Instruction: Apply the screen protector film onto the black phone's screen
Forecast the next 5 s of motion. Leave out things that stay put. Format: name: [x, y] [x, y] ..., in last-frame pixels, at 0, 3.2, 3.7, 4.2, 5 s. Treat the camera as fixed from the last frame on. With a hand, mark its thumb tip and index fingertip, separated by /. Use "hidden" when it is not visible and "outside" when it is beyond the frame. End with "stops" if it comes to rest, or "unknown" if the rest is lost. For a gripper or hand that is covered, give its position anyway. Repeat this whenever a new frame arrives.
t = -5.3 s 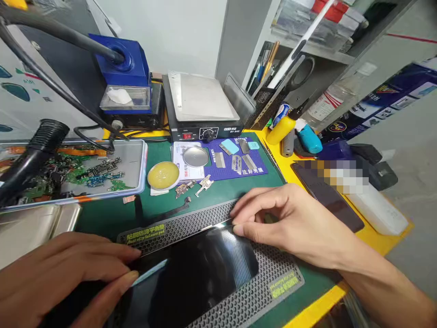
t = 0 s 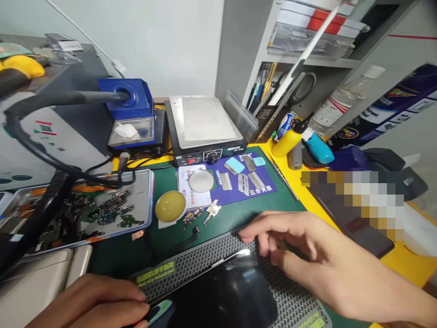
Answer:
clear screen protector film: [215, 296] [204, 327] outside outside outside

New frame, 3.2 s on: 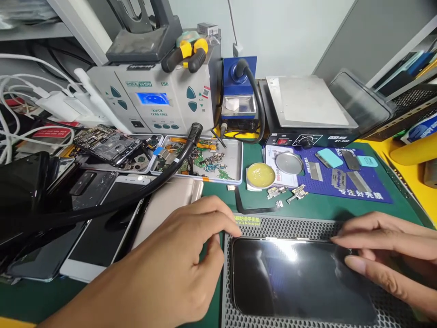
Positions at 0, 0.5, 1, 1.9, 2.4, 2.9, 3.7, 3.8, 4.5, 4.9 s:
clear screen protector film: [300, 278] [301, 285] [301, 291] [324, 306] [323, 322] [323, 322] [323, 322] [323, 322] [336, 316] [339, 309]
black squeegee with grey edge: hidden hidden hidden hidden hidden hidden hidden outside outside [276, 301]
left hand: [215, 244]/[237, 239] [230, 247]/[238, 240] [246, 253]/[243, 248] unknown

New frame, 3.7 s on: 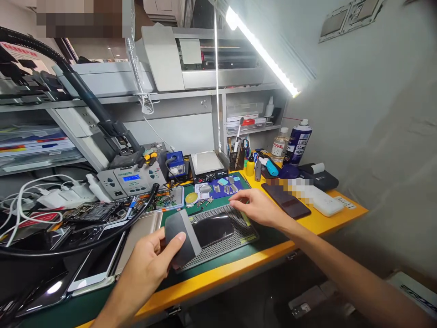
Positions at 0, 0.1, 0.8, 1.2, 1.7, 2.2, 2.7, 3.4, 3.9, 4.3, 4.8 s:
black squeegee with grey edge: [182, 237] [183, 243] [190, 238] [195, 236] [197, 235] [197, 234] [199, 231] stops
left hand: [190, 233]/[181, 252] [191, 237]/[179, 255] [198, 229]/[187, 234] [200, 225]/[192, 217] [201, 225]/[194, 217] [202, 225]/[195, 219] stops
right hand: [225, 206]/[227, 208] [225, 205]/[229, 206] [228, 211]/[226, 216] [225, 209]/[226, 216] [223, 210]/[227, 216] [221, 210]/[223, 212] [212, 207]/[222, 213] [201, 206]/[212, 217] [199, 209]/[202, 222] stops

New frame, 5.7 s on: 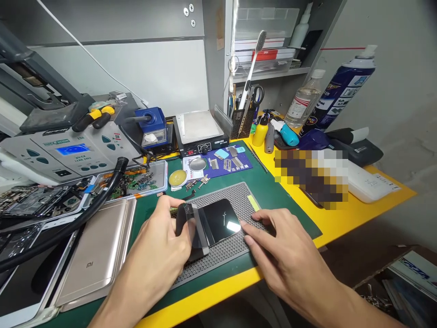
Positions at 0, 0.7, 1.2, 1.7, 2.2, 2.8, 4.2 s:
black squeegee with grey edge: [191, 230] [195, 228] [199, 226] [206, 224] [212, 222] [220, 219] [225, 216]
left hand: [204, 219]/[190, 214] [207, 217]/[192, 213] [210, 217]/[194, 210] [217, 211]/[203, 209] [222, 207]/[206, 207] [230, 203]/[214, 204] [233, 201]/[216, 202]
right hand: [253, 236]/[241, 224] [258, 243]/[243, 226] [259, 245]/[243, 226] [253, 255]/[244, 226] [251, 252]/[243, 226] stops

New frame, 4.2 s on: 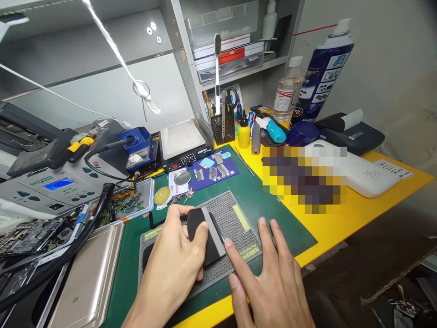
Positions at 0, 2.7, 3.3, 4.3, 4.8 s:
clear screen protector film: [208, 237] [208, 237] [208, 237] [195, 246] [191, 246]
black squeegee with grey edge: [204, 234] [211, 269] [212, 242] [206, 245] [203, 247]
right hand: [235, 271]/[225, 241] [227, 286]/[221, 280] [210, 241]/[224, 242] [208, 237]/[216, 231] [209, 241]/[216, 235]

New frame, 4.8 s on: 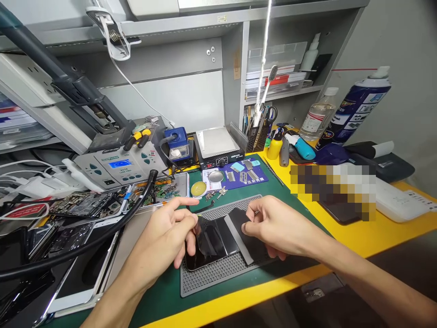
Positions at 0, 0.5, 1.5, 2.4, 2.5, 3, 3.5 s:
clear screen protector film: [215, 240] [220, 236] [221, 242] [219, 243] [218, 243] [215, 245] [200, 239]
black squeegee with grey edge: [244, 236] [241, 234] [230, 236] [230, 236] [229, 236] [226, 236] [222, 236]
left hand: [201, 213]/[197, 203] [221, 204]/[217, 197] [221, 209]/[217, 199] [222, 209]/[216, 199] [222, 208]/[216, 199] [212, 203]/[210, 200] [315, 304]/[311, 275]
right hand: [249, 232]/[257, 228] [241, 232]/[251, 229] [228, 234]/[238, 232] [224, 232]/[235, 229] [224, 231]/[235, 229] [224, 233]/[232, 230] [223, 233]/[230, 233]

